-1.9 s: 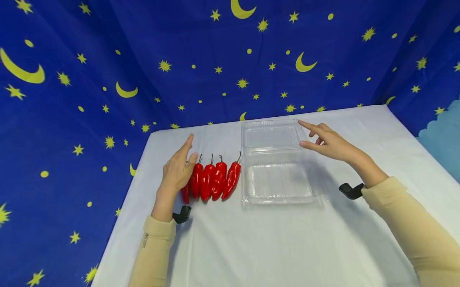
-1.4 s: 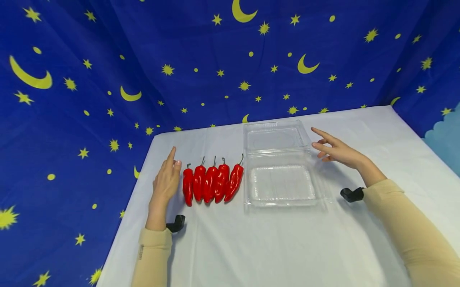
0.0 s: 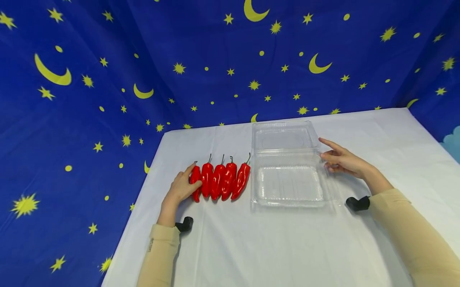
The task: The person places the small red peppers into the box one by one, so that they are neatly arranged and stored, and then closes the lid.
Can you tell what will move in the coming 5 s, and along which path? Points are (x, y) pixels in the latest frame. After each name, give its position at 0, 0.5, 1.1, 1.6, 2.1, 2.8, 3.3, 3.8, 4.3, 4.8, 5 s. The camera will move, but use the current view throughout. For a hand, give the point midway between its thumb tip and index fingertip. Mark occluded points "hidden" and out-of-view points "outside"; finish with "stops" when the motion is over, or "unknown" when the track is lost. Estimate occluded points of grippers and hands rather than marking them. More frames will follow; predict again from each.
small red pepper: (195, 183) (196, 184) (189, 179) (181, 185) (179, 186) (182, 186) (178, 175) (194, 161) (228, 151) (266, 166) (272, 169)
left hand: (196, 173) (196, 175) (185, 167) (188, 168) (184, 167) (185, 177) (181, 165) (197, 150) (232, 144) (275, 161) (281, 165)

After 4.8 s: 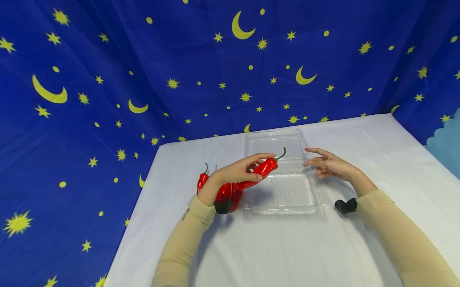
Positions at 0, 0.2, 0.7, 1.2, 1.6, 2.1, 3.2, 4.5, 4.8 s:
small red pepper: (259, 173) (264, 176) (272, 182) (275, 196) (277, 202) stops
left hand: (267, 168) (273, 172) (281, 180) (285, 196) (287, 202) (288, 205) (224, 134) (194, 168) (199, 179)

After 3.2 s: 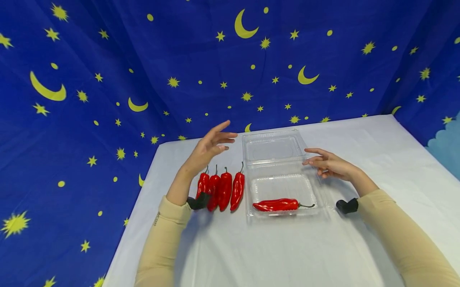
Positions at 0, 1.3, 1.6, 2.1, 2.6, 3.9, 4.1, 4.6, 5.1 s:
small red pepper: (203, 187) (203, 187) (203, 187) (202, 192) (199, 187) (241, 152) (254, 157) (273, 175) (277, 187)
left hand: (226, 134) (195, 168) (200, 178) (205, 185) (200, 180) (241, 144) (255, 151) (279, 173) (284, 187)

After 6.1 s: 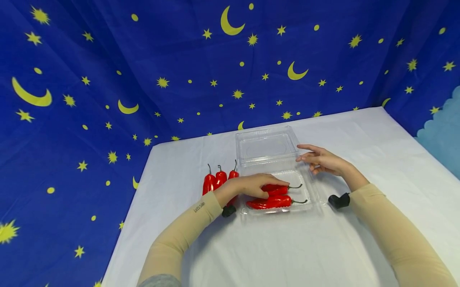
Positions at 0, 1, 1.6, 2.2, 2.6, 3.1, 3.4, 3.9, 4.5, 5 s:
small red pepper: (208, 187) (208, 187) (208, 187) (208, 187) (208, 187) (204, 192) (205, 192) (204, 190) (196, 171) (202, 157)
left hand: (277, 192) (234, 135) (199, 138) (194, 162) (205, 175) (209, 180) (209, 183) (208, 181) (198, 160) (206, 143)

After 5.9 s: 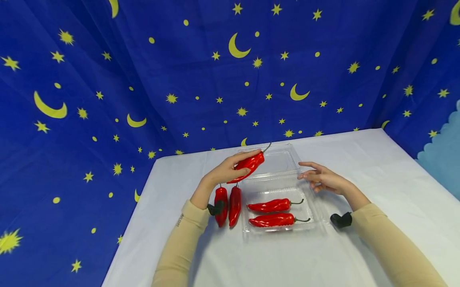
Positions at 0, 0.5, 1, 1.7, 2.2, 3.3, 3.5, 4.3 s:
small red pepper: (247, 167) (265, 179) (269, 192) stops
left hand: (253, 161) (271, 178) (276, 193) (276, 199) (268, 180) (216, 182) (216, 186) (222, 196)

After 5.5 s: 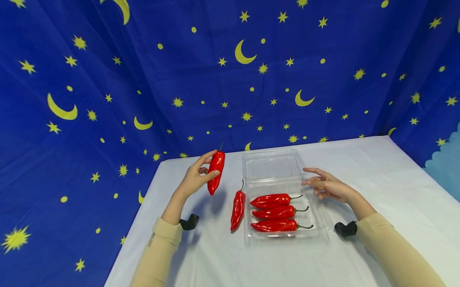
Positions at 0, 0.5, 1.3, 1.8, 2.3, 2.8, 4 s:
small red pepper: (216, 171) (233, 170) (271, 190) (278, 211) (278, 214) stops
left hand: (216, 162) (236, 162) (274, 189) (284, 211) (283, 215) (277, 197) (238, 190)

